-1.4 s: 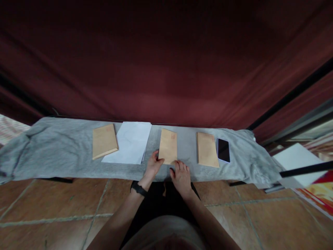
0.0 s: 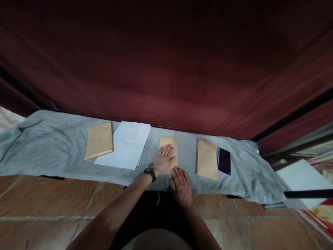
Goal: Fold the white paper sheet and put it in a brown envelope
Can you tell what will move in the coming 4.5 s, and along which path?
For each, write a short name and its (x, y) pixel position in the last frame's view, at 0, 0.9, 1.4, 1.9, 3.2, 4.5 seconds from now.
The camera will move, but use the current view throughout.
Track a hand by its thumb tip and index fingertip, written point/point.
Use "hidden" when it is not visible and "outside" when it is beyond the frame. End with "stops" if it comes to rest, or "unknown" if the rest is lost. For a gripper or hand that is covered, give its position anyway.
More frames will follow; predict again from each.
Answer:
left hand: (174, 158)/(174, 149) (175, 160)/(178, 151) (174, 170)/(178, 162) (170, 187)/(175, 172) (164, 189)/(167, 175) (161, 189)/(164, 174)

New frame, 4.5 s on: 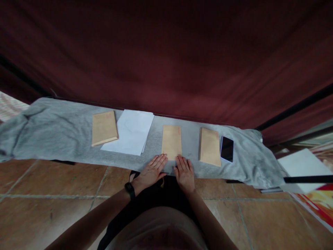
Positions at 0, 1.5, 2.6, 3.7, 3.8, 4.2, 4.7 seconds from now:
left hand: (165, 173)/(168, 160) (168, 157)/(167, 147) (166, 157)/(164, 147) (165, 157)/(164, 147) (165, 157)/(164, 147) (165, 157)/(164, 147) (178, 154)/(180, 146)
right hand: (176, 168)/(176, 158) (175, 161)/(176, 153) (179, 162)/(181, 153) (177, 168)/(177, 157) stops

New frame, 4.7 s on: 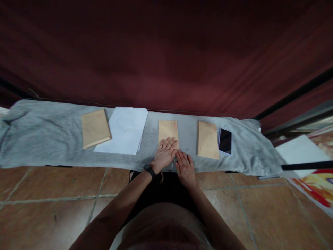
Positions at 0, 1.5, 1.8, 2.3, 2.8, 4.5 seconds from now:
left hand: (175, 150)/(177, 142) (176, 143)/(179, 136) (176, 148)/(179, 140) (175, 159)/(180, 149) (173, 166)/(177, 154) (167, 157)/(171, 152)

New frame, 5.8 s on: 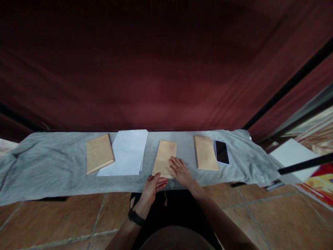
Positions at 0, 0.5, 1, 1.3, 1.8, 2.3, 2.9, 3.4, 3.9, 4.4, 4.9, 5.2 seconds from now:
brown envelope: (165, 158) (165, 159) (164, 159) (165, 158) (166, 158) (166, 158) (165, 159) (166, 157) (185, 151) (208, 152) stops
left hand: (161, 173)/(162, 177) (162, 173)/(165, 182) (168, 179)/(171, 170) (169, 180)/(170, 171) (166, 172)/(169, 164) (170, 163)/(173, 156) (160, 170)/(159, 163) (160, 168)/(156, 159) unknown
right hand: (171, 169)/(168, 161) (168, 152)/(168, 145) (168, 157)/(167, 149) (169, 167)/(166, 159) (169, 180)/(166, 169) (171, 176)/(167, 174) (173, 177)/(169, 177) (166, 182)/(167, 171) (189, 167)/(186, 169) (207, 163)/(207, 167) (206, 161)/(205, 167) (205, 161)/(203, 168)

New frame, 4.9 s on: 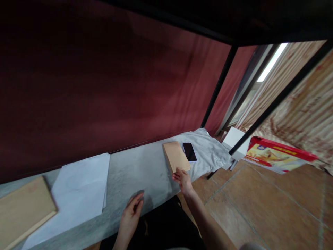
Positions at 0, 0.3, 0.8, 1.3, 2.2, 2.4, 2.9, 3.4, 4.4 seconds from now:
white paper sheet: (77, 196) (77, 196) (77, 196) (77, 196) (89, 195) (125, 187) (141, 178) stops
left hand: (144, 201)/(144, 196) (143, 202)/(144, 196) (142, 203)/(145, 199) (138, 206)/(143, 200) (113, 211)/(117, 205) (145, 205)/(148, 198) (146, 204)/(144, 193) (146, 200)/(146, 189) (133, 195)/(123, 188)
right hand: (177, 166)/(178, 173) (176, 167)/(176, 174) (175, 172)/(175, 177) (176, 173)/(175, 177) (170, 178)/(170, 181) (155, 185)/(154, 188) (159, 181)/(158, 179) (161, 178)/(160, 170) (154, 181)/(157, 170)

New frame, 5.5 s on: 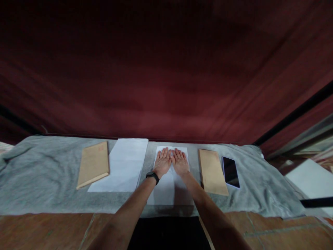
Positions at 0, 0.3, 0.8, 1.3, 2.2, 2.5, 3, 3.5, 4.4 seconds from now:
left hand: (170, 159)/(171, 151) (168, 156)/(166, 148) (163, 155)/(158, 149) (158, 156)/(154, 149) (160, 163)/(157, 155) (156, 165)/(153, 156) (165, 195)/(170, 181) (170, 200)/(171, 185) (172, 207)/(171, 188)
right hand: (173, 158)/(172, 151) (174, 155)/(176, 149) (178, 155)/(183, 149) (184, 156)/(189, 151) (183, 162)/(186, 155) (188, 163)/(191, 156) (168, 189)/(167, 178) (174, 192)/(174, 180) (185, 196)/(186, 182)

